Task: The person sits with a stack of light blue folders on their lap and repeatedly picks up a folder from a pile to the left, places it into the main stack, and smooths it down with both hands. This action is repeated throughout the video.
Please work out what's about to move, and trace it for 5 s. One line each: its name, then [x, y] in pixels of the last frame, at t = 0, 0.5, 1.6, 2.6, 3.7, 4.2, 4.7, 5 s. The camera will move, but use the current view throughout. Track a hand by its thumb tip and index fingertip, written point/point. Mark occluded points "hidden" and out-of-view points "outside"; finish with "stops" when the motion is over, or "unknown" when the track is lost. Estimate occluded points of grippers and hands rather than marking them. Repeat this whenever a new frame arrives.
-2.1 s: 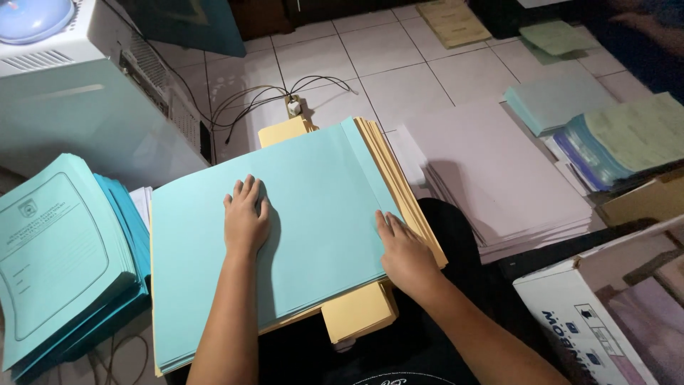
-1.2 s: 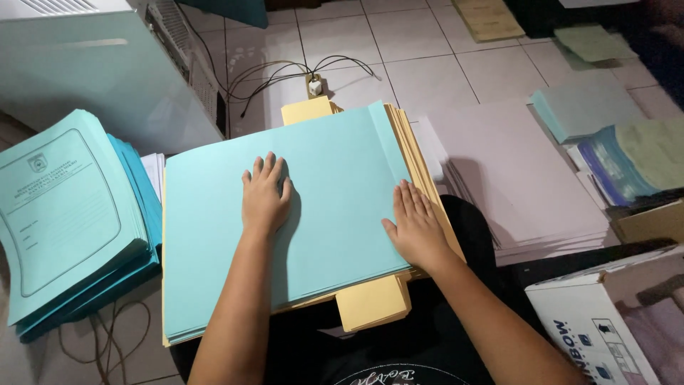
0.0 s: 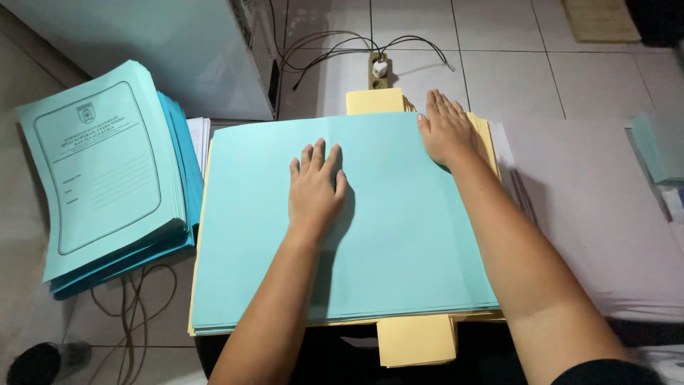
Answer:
left hand: [341, 175]/[338, 148] [345, 173]/[338, 147] [338, 173]/[337, 149] [351, 139]/[331, 117] [351, 211]/[345, 182] [346, 157]/[333, 133] [365, 233]/[354, 200] [359, 233]/[355, 200]
right hand: [417, 116]/[430, 96] [429, 238]/[444, 206] [420, 179]/[442, 153] [427, 192]/[447, 164] [426, 194]/[446, 166] [427, 193]/[449, 163] [423, 197]/[446, 168] [361, 215]/[371, 178]

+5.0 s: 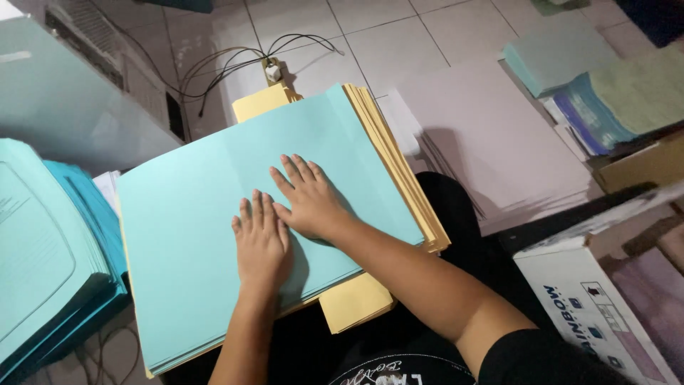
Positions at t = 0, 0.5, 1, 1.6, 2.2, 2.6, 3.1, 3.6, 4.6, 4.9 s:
light blue folder with printed cover: [32, 246] [32, 246] [32, 246] [32, 246] [32, 246] [32, 246] [32, 246] [32, 246] [12, 243] [55, 264]
left hand: [280, 223]/[266, 196] [274, 221]/[258, 196] [278, 210]/[257, 188] [257, 172]/[234, 151] [253, 173]/[237, 150] [307, 275]/[298, 242] [239, 129]/[223, 119] [269, 258]/[264, 232] [55, 282]/[61, 276] [127, 310]/[83, 261]
right hand: [274, 207]/[273, 171] [315, 161]/[331, 130] [347, 210]/[354, 174] [289, 147]/[304, 114] [332, 174]/[345, 141] [336, 194]/[349, 160] [334, 191]/[347, 158] [308, 234]/[303, 194] [215, 285]/[205, 242] [213, 285]/[202, 243]

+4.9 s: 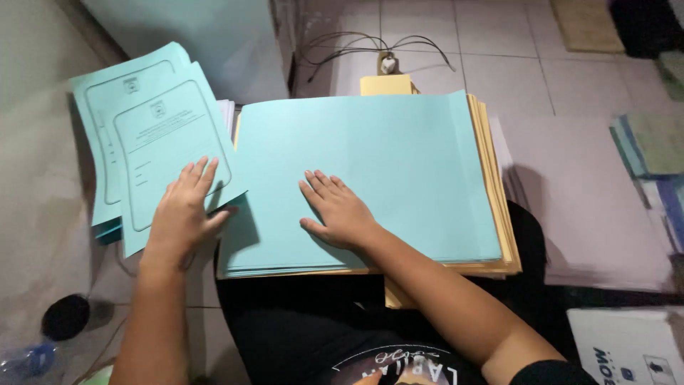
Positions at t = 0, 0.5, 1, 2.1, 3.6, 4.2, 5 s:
light blue folder with printed cover: [173, 158] [352, 144] [429, 171] [406, 172] [353, 177] [356, 178] [365, 183]
left hand: [226, 216]/[215, 160] [382, 227]/[405, 203] [359, 179]/[365, 153] [359, 199]/[352, 156] [294, 163]/[269, 134] [351, 109]/[344, 90] [369, 159]/[360, 135]
right hand: [300, 223]/[300, 185] [411, 188]/[409, 179] [477, 202]/[490, 171] [456, 206]/[471, 173] [346, 218]/[344, 184] [349, 234]/[350, 197] [373, 204]/[380, 175]

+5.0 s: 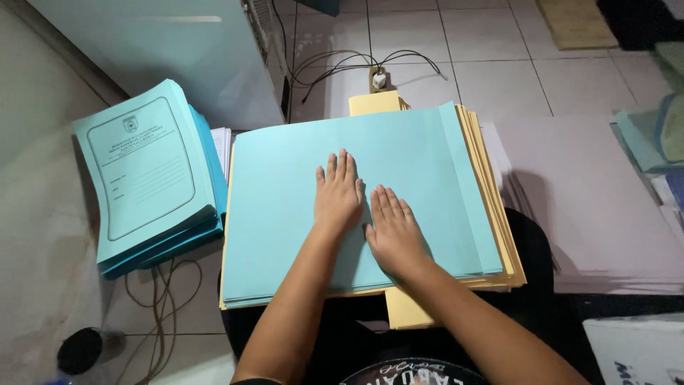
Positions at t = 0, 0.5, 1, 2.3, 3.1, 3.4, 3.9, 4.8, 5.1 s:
left hand: [361, 180]/[351, 158] [354, 188]/[347, 164] [354, 188]/[349, 165] [381, 202]/[361, 168] [372, 196]/[348, 168] [374, 197]/[349, 169] [369, 209]/[360, 183] [350, 127]/[338, 109] [355, 214]/[341, 189]
right hand: [368, 226]/[373, 195] [455, 255]/[455, 219] [466, 278]/[459, 229] [412, 134]/[433, 116] [434, 223]/[452, 196] [417, 126]/[439, 111] [416, 170]/[440, 149] stops

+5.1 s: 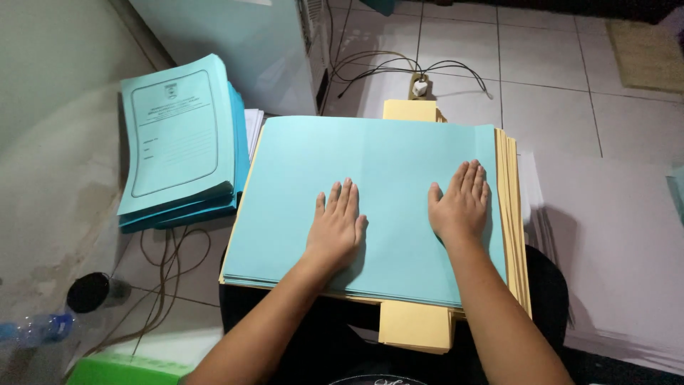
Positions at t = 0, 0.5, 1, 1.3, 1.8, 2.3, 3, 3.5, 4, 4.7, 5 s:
light blue folder with printed cover: [176, 135] [176, 135] [176, 135] [176, 135] [176, 135] [176, 135] [174, 132] [176, 132] [343, 202] [421, 209] [417, 209]
left hand: [363, 216]/[355, 188] [348, 250]/[339, 218] [355, 251]/[357, 221] [383, 214]/[366, 183] [376, 114]/[359, 94] [363, 266]/[361, 233] [225, 185]/[210, 168] [205, 172]/[208, 168] [397, 296]/[393, 291] [360, 224]/[360, 185] [359, 217]/[360, 182]
right hand: [435, 185]/[465, 166] [341, 166]/[350, 138] [440, 150]/[462, 135] [440, 224]/[464, 202] [440, 224]/[466, 201] [400, 229]/[423, 199] [327, 228]/[334, 193] [326, 226]/[331, 192] [396, 225]/[413, 199] [476, 241]/[488, 211] [473, 243]/[488, 213]

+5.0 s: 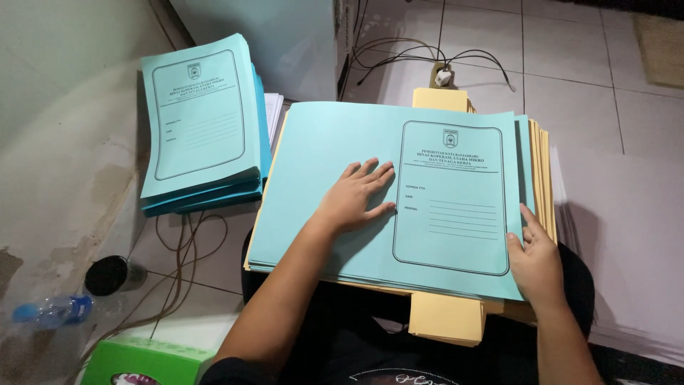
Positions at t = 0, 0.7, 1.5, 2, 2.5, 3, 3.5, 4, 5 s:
light blue folder with printed cover: [451, 200] [449, 200] [395, 199] [402, 194] [402, 194] [388, 194] stops
left hand: [393, 206]/[393, 170] [394, 215]/[392, 172] [294, 157]/[334, 131] [405, 144]/[401, 123] [406, 150]/[403, 129] [406, 155]/[401, 132] [424, 166]/[414, 134] [425, 172]/[416, 136] [407, 143]/[397, 123]
right hand: [510, 236]/[526, 206] [508, 231]/[516, 204] [381, 217]/[389, 184] [393, 222]/[388, 180] [456, 229]/[465, 190] [520, 264]/[533, 238] [481, 148]/[504, 131] [479, 249]/[505, 224] [389, 159]/[392, 129]

